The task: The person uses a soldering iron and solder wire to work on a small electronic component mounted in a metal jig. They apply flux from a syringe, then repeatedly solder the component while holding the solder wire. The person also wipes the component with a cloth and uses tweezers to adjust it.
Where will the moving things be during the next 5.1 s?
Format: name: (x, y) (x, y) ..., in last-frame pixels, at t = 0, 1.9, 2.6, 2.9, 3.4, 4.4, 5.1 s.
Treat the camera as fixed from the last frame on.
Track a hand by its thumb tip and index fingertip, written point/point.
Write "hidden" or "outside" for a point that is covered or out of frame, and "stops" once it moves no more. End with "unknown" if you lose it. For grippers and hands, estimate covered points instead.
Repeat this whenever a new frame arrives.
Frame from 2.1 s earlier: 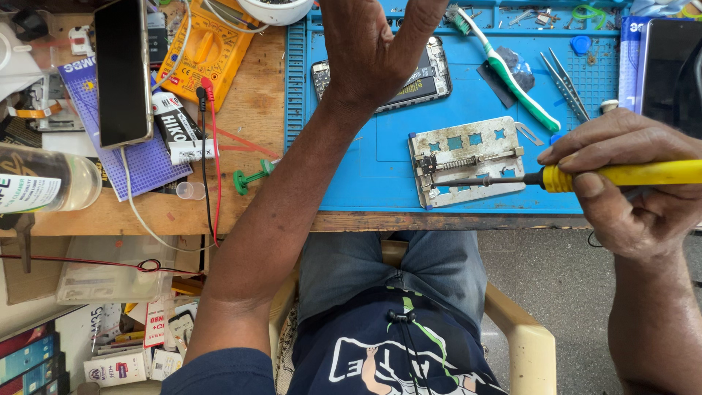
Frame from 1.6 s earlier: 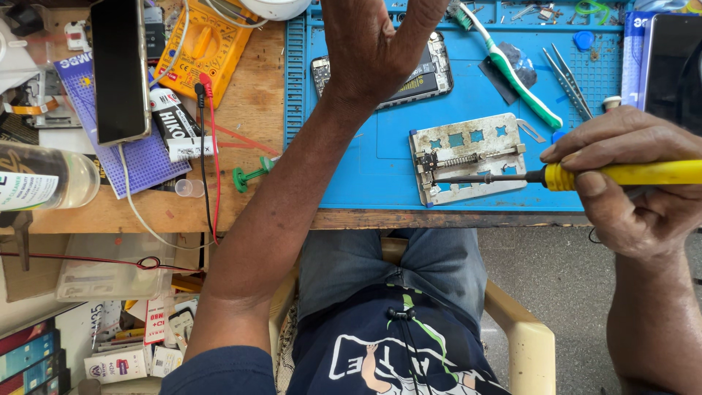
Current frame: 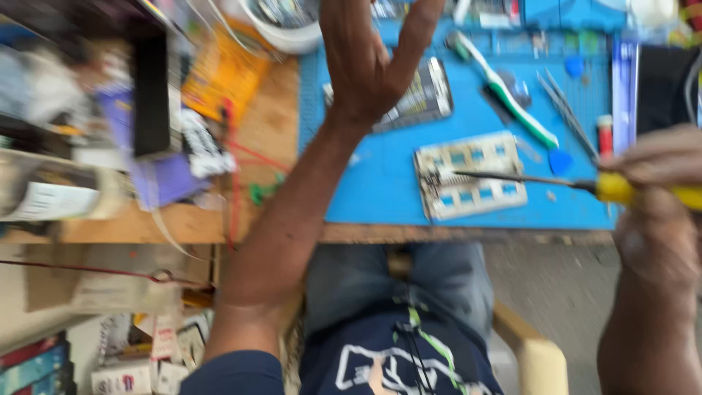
yellow-handled soldering iron: (619, 189) (673, 171) outside (695, 167) outside outside outside
small blue spool of solder wick: hidden outside outside outside outside (446, 143) (354, 169)
left hand: (416, 5)/outside (200, 127)/(183, 93) outside outside outside (495, 154)/(483, 163) (387, 160)/(383, 168)
right hand: (627, 186)/(625, 183) (642, 181)/(656, 169) (652, 177)/(671, 170) (645, 175)/(665, 166) (653, 173)/(671, 155) (658, 203)/outside outside

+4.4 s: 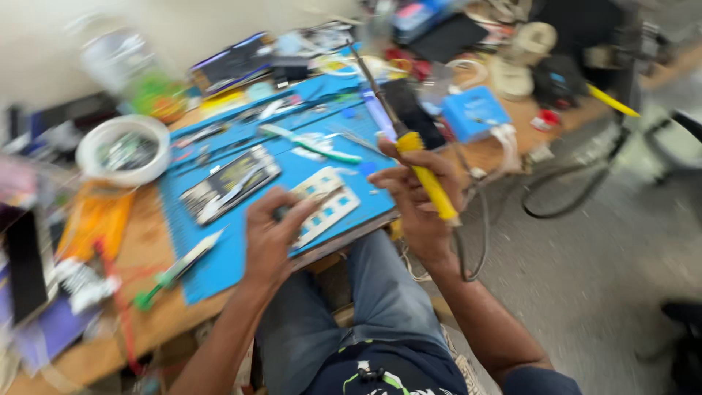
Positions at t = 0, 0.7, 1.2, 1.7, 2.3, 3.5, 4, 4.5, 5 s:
yellow-handled soldering iron: (411, 148) (565, 32) hidden hidden hidden (542, 42) stops
small blue spool of solder wick: (283, 212) (227, 262) (229, 257) (262, 248) (272, 252) (263, 282) (262, 285) (264, 277) (268, 274)
black charger adapter: (290, 69) (290, 69) (290, 69) (290, 69) (290, 69) (290, 69) (290, 69) (290, 69) (310, 62)
white tape roll: (371, 68) (371, 68) (371, 68) (371, 68) (371, 68) (371, 68) (371, 68) (329, 69) hidden
small crumpled light blue cloth: hidden hidden hidden hidden hidden hidden (369, 79) (348, 60) hidden
left hand: (310, 204)/(308, 213) (244, 243)/(243, 250) (255, 238)/(242, 247) (275, 234)/(269, 231) (284, 239)/(275, 241) (284, 257)/(278, 262) (284, 261)/(279, 267) (282, 254)/(276, 262) (284, 253)/(279, 259)
right hand: (398, 188)/(416, 160) (586, 4)/(588, 27) (415, 136)/(412, 125) (311, 148)/(305, 138) (322, 115)/(319, 104) (374, 89)/(378, 77) (371, 43)/(362, 29) (346, 83)/(343, 67) (321, 69)/(306, 50)

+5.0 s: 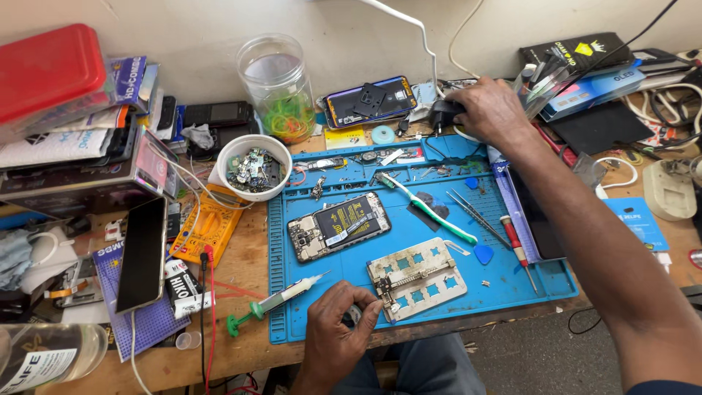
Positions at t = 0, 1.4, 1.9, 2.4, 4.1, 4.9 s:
small blue spool of solder wick: (352, 316) (356, 305) (347, 306) (339, 307) (330, 313) (320, 271)
small steel scissors: hidden hidden hidden hidden (524, 212) (567, 190)
left hand: (378, 303)/(370, 307) (379, 296)/(372, 294) (376, 294)/(367, 295) (367, 294)/(356, 296) (355, 301)/(347, 303) (342, 257)/(341, 265)
right hand: (452, 120)/(444, 98) (344, 136)/(344, 119) unknown

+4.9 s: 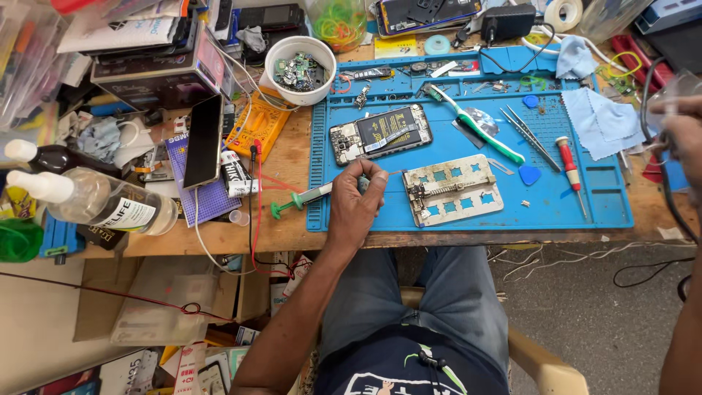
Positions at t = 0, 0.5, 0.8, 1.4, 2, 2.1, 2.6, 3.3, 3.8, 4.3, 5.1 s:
small blue spool of solder wick: (363, 184) (365, 199) (378, 212) (377, 229) (384, 233) (386, 232) (395, 241) (394, 241) (396, 234) (405, 250) (362, 211)
small steel scissors: (667, 123) (469, 391) outside (480, 315) (450, 284) (448, 288) (431, 271) (456, 274) (576, 175) (567, 175) (567, 175)
left hand: (386, 173)/(384, 182) (397, 192)/(382, 193) (408, 205)/(410, 207) (403, 219)/(403, 225) (409, 225)/(409, 230) (411, 226)/(411, 230) (421, 238)/(418, 245) (419, 238)/(418, 242) (420, 250)/(405, 218) (428, 264)/(425, 239) (381, 211)/(376, 218)
right hand: (653, 121)/(647, 103) outside/(470, 391) outside (500, 333)/(480, 312) (446, 311)/(444, 285) (434, 306)/(437, 282) (418, 297)/(422, 268) (440, 294)/(443, 273) (568, 193)/(581, 179) (455, 243)/(450, 239) outside

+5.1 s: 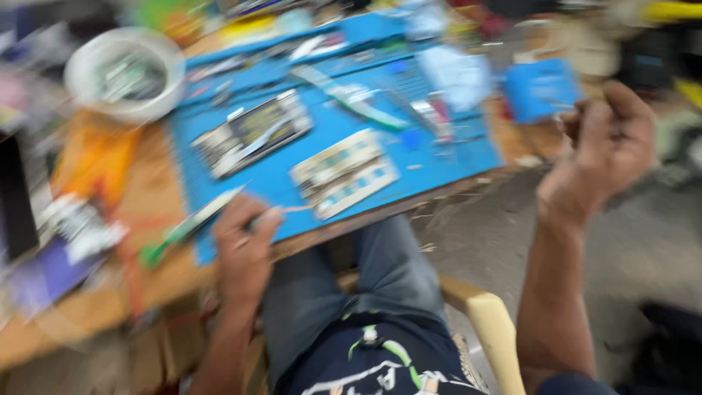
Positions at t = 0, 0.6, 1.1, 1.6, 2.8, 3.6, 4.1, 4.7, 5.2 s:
yellow-handled soldering iron: hidden hidden (496, 163) (412, 179) (407, 194) (409, 192) (409, 185) (408, 178) (411, 184)
small blue spool of solder wick: (259, 221) (277, 213) (289, 231) stops
left hand: (280, 214)/(276, 223) (295, 201)/(288, 211) (302, 213)/(297, 225) stops

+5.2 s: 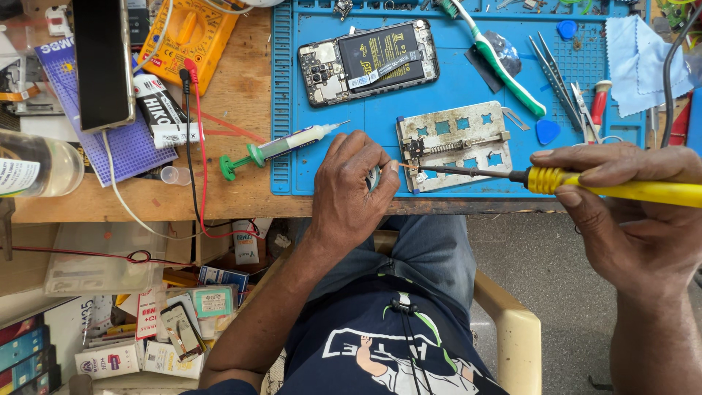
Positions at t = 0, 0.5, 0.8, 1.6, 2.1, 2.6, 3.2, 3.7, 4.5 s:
yellow-handled soldering iron: (550, 181) (553, 184) (549, 188) (546, 189) (558, 190) (545, 195) (541, 186) (543, 170) (541, 175)
right hand: (568, 182)/(603, 171) (571, 187)/(598, 184) (564, 190)/(594, 183) (563, 193)/(590, 183) (573, 196)/(605, 190) (559, 197)/(589, 189) (558, 190)/(592, 178) (561, 173)/(589, 151) (555, 178)/(583, 156)

